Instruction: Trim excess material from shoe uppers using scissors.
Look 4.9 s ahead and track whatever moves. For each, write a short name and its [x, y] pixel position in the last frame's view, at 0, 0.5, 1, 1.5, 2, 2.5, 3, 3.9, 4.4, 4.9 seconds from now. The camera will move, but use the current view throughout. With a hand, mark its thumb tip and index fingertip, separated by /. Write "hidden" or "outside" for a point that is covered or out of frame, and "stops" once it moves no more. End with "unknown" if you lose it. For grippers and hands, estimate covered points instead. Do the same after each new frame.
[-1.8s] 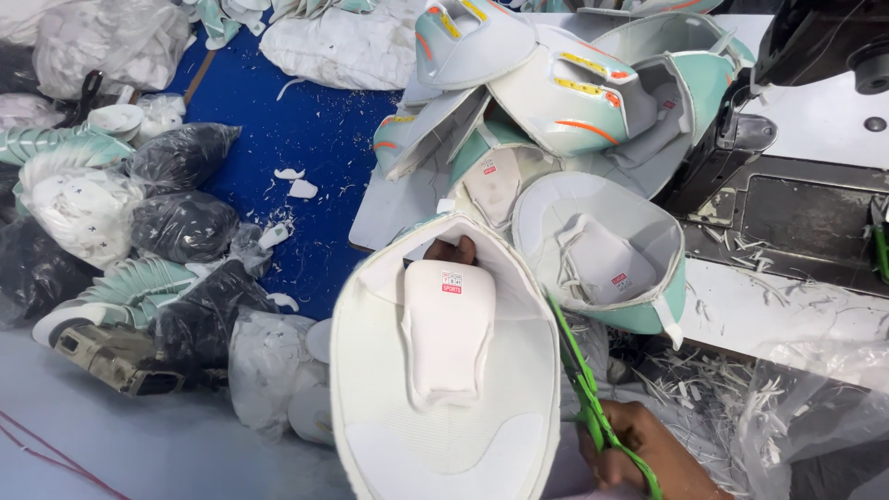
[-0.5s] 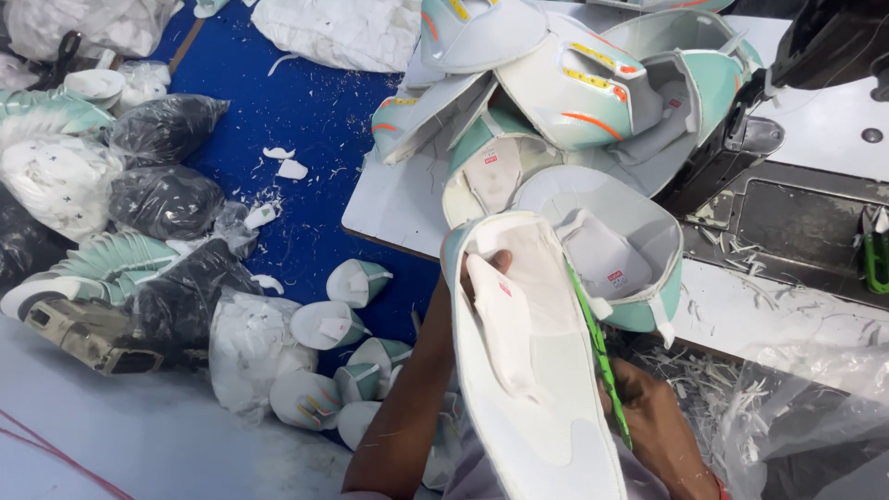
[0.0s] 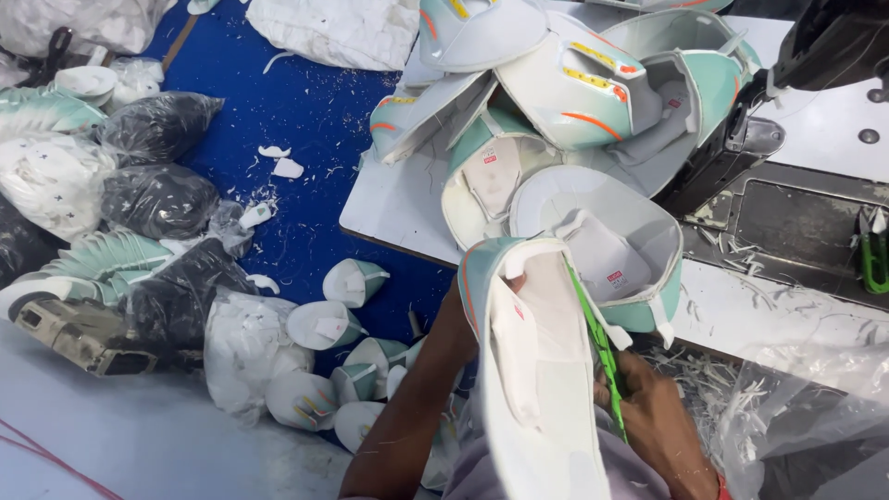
green-handled scissors: [601, 347] [603, 352] [599, 353] [607, 356] [608, 353] [604, 351] [611, 330] stops
white and mint shoe upper: [535, 368] [533, 367] [534, 332] [543, 363] [541, 361] [505, 344] [521, 330] [547, 331] [516, 331] [467, 267]
left hand: [524, 279]/[517, 268] [526, 282]/[519, 269] [522, 278]/[515, 259] [539, 282]/[521, 281] [541, 283]/[524, 283] [533, 293]/[524, 283] [530, 307]/[529, 288] [559, 320]/[556, 311] [555, 323]/[564, 336] [530, 314]/[557, 358]
right hand: [586, 384]/[607, 383] [591, 388]/[612, 385] [592, 395]/[598, 393] [593, 403]/[606, 343] [605, 394]/[610, 360] [577, 406]/[619, 385] [582, 388]/[637, 367] [596, 379]/[618, 385] [588, 394]/[611, 379] [590, 391]/[604, 392]

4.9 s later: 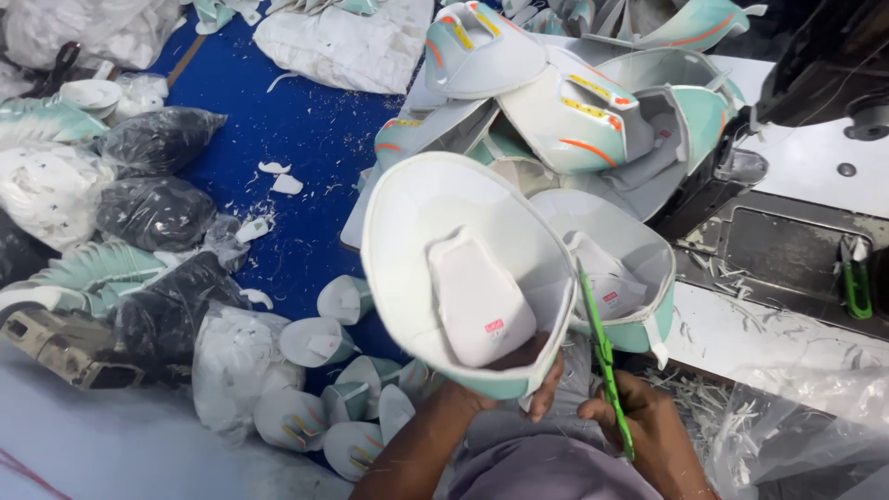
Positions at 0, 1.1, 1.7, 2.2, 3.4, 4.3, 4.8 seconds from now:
green-handled scissors: [601, 347] [660, 374] [615, 360] [584, 298] [789, 387] [603, 315] [697, 303]
white and mint shoe upper: [469, 278] [467, 311] stops
white and mint shoe upper: [611, 268] [601, 270] [512, 222] [527, 230] [244, 280] [544, 279] [580, 363]
left hand: [526, 327]/[551, 372] [604, 354]/[608, 317] [491, 287]/[487, 261] [502, 295]/[501, 269] [367, 337]/[364, 333] [473, 297]/[499, 287] [516, 396]/[546, 387]
right hand: [582, 407]/[595, 409] [625, 416]/[630, 423] [612, 408]/[606, 412] [580, 324]/[584, 356] [670, 348]/[665, 344] [597, 364]/[590, 370] [655, 353]/[630, 328]

